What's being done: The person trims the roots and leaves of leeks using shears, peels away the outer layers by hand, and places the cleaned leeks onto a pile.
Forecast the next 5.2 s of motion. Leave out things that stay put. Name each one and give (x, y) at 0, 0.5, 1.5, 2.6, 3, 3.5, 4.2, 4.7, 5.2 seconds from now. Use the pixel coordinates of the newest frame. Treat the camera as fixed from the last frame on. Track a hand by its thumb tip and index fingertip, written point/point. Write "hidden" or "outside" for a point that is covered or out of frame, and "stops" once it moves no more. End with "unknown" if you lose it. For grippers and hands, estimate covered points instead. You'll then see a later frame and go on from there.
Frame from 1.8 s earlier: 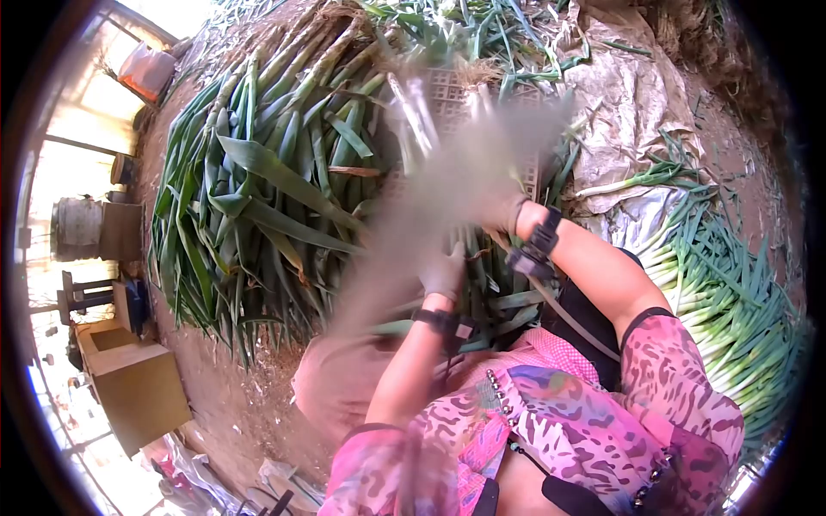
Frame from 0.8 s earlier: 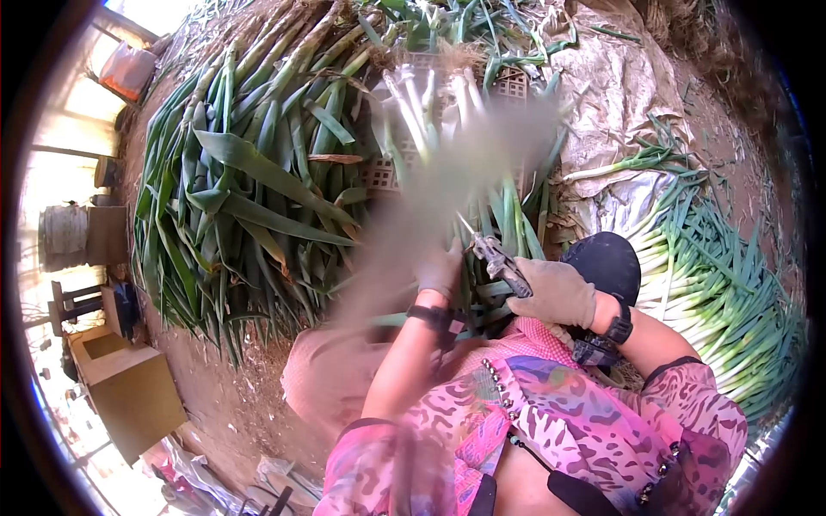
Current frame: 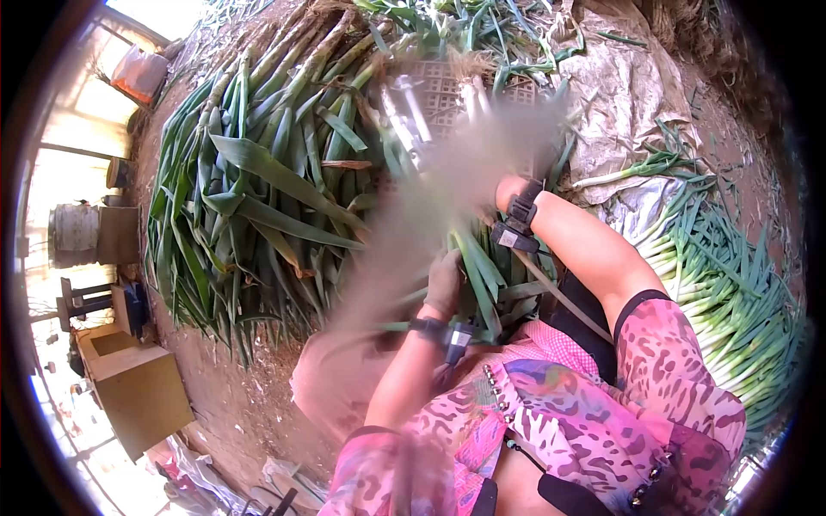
metal trimming tool with hose: hidden hidden (495, 185) (483, 236) (480, 246) hidden hidden (473, 187) (472, 189)
small handful of leeks: (419, 161) (418, 137) (470, 165) (470, 165) (470, 165) hidden hidden hidden hidden
small handful of leeks: hidden hidden (344, 75) (417, 133) (412, 146) (405, 134) (466, 206) (482, 218) (482, 218)
few thick leeks: hidden hidden hidden hidden hidden hidden (240, 109) (237, 115) (324, 149)
left hand: (461, 254)/(467, 249) (467, 256)/(470, 252) (358, 125)/(337, 104) (448, 216)/(451, 218) (444, 217)/(451, 223) (448, 227)/(451, 228) (490, 254)/(476, 247) (237, 125)/(226, 126) (398, 250)/(394, 250)
right hand: (442, 186)/(454, 175) (442, 187)/(451, 176) (495, 220)/(517, 203) (492, 270)/(505, 253) (487, 276)/(498, 256) (447, 190)/(453, 184) (447, 175)/(457, 168) (482, 217)/(497, 203) (482, 218)/(496, 204)

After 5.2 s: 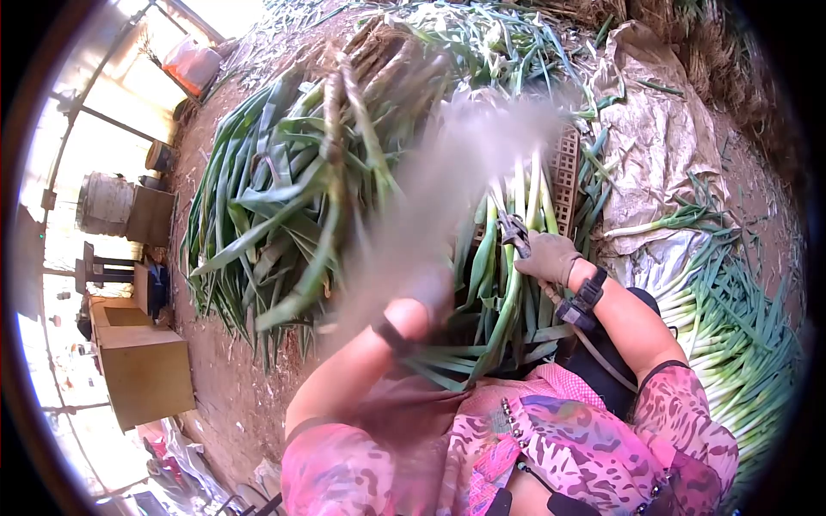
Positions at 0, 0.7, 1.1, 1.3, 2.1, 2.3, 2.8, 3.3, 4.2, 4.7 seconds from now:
metal trimming tool with hose: (514, 233) (525, 258) (523, 294) (524, 310) (523, 307) (521, 278) (529, 292) (529, 281) (531, 261) (526, 257)
few thick leeks: (382, 178) (466, 201) (475, 190) (472, 204) (479, 211) (481, 201) (497, 197) (495, 180) (495, 179) (497, 173)
single long leek: (336, 193) (449, 196) stops
left hand: (441, 283)/(436, 282) (475, 292)/(449, 275) (458, 248)/(465, 252) (454, 243)/(475, 249) (484, 276)/(489, 269) (486, 265)/(477, 271) (501, 274)/(485, 257) (501, 258)/(502, 249) (500, 251)/(507, 249) (524, 263)/(513, 260)
right hand: (520, 262)/(534, 250) (525, 288)/(543, 279) (526, 327)/(532, 309) (530, 345)/(544, 328) (524, 337)/(540, 319) (515, 294)/(533, 284) (524, 307)/(540, 296) (504, 251)/(518, 247) (523, 275)/(530, 264) (500, 228)/(509, 221)

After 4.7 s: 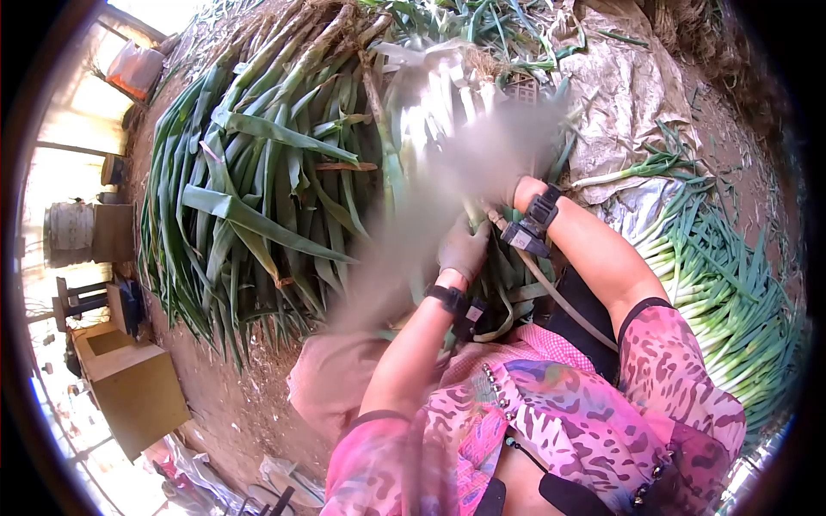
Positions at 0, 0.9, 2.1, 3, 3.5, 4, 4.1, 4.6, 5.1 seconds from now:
metal trimming tool with hose: (488, 216) (478, 208) hidden hidden (466, 257) (482, 220) hidden hidden hidden
single long leek: (388, 155) (405, 143) (403, 166) (394, 145) (393, 169) (391, 171) (388, 178) (370, 158) (264, 196)
left hand: (488, 222)/(475, 219) (427, 201)/(413, 197) (441, 223)/(421, 204) (420, 232)/(425, 216) (406, 235)/(409, 223) (403, 243)/(409, 236) (406, 246)/(407, 239) (377, 197)/(386, 195) (312, 221)/(317, 210)
right hand: (456, 186)/(466, 178) (476, 236)/(490, 222) (449, 231)/(464, 226) (414, 166)/(422, 153) (471, 284)/(486, 269) (477, 236)/(495, 222) (500, 201)/(521, 191) (449, 183)/(461, 171) (433, 162)/(457, 160)

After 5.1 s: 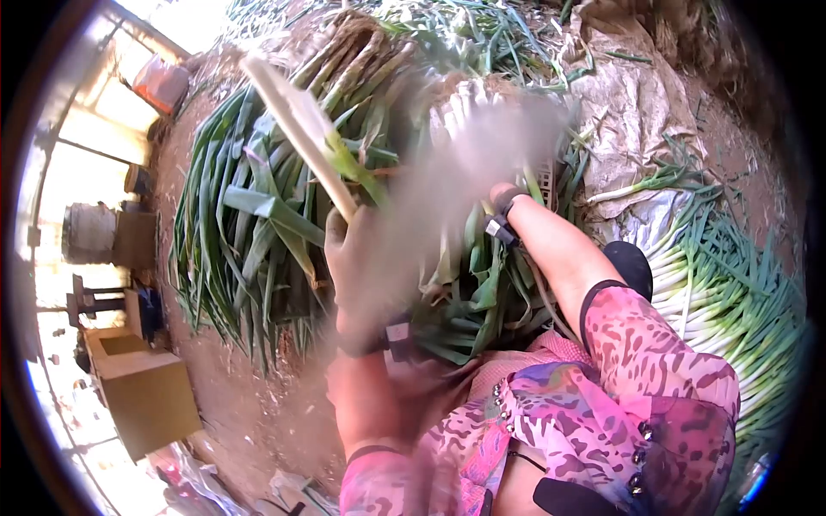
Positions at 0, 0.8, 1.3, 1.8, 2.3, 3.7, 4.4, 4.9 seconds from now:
bunch of peeled leeks: hidden (318, 228) (342, 218) (347, 218) (375, 238) (406, 221) (392, 247) (384, 229)
pale outer leek skins: hidden hidden hidden hidden hidden hidden (292, 138) (541, 1)
left hand: (369, 207)/(370, 201) (367, 230)/(353, 205) (407, 227)/(403, 207) (386, 242)/(394, 214) (395, 321)/(434, 257) (425, 261)/(440, 247) (438, 243)/(446, 243) (415, 247)/(423, 236)
right hand: (463, 174)/(483, 174) (451, 188)/(459, 180) (431, 159)/(442, 165) (378, 186)/(378, 162) (335, 155)/(325, 123) outside (345, 109)/(342, 91) (554, 31)/(541, 28)

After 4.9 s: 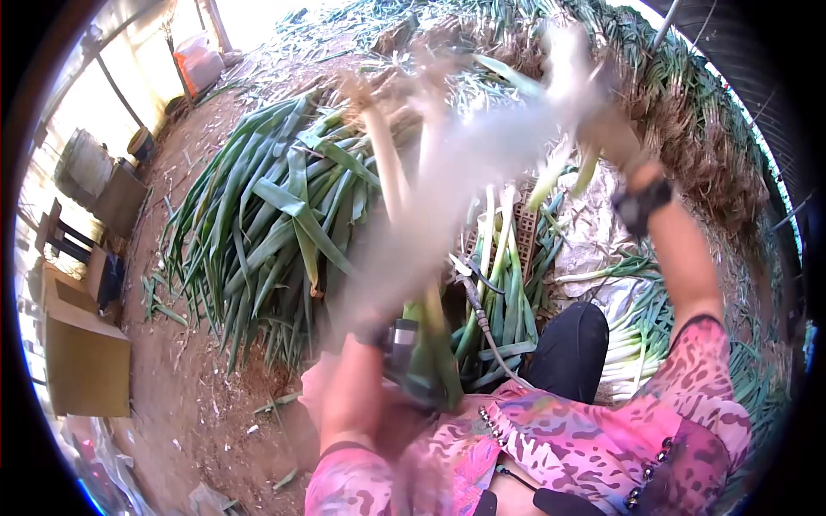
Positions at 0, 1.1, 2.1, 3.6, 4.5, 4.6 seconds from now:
bunch of peeled leeks: (413, 245) (235, 103) (545, 150) (358, 175) (291, 180) (294, 179)
right hand: (568, 131)/(560, 128) (534, 321)/(527, 302) (657, 353)/(625, 311) (554, 344)/(549, 316) (531, 296)/(526, 272) (497, 303)/(498, 275)

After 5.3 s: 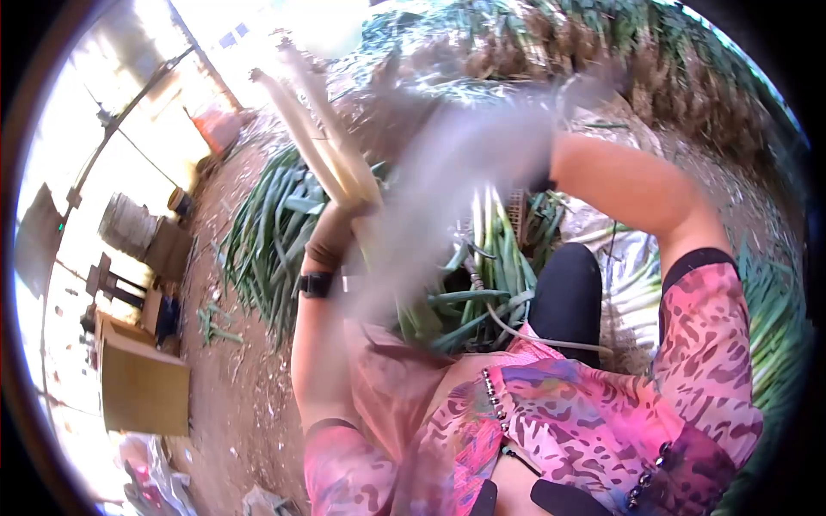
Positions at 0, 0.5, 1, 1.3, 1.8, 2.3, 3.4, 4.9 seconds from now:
bunch of peeled leeks: (361, 200) (517, 213) (724, 376) (723, 364) (726, 359) (711, 356) stops
bunch of peeled leeks: (493, 230) (493, 230) (493, 230) (493, 230) (493, 230) (493, 230) (472, 204) (423, 184)
left hand: (371, 210)/(378, 191) (545, 242)/(547, 219) (479, 191)/(489, 181) (506, 237)/(513, 223) (411, 259)/(417, 245) (458, 250)/(460, 248) (484, 218)/(463, 208) (416, 173)/(429, 181)
right hand: (426, 141)/(387, 133) (587, 215)/(587, 210) (753, 366)/(759, 374) (744, 362)/(751, 373) (754, 350)/(762, 354) (752, 340)/(755, 346) (487, 214)/(493, 214) (411, 220)/(415, 220)

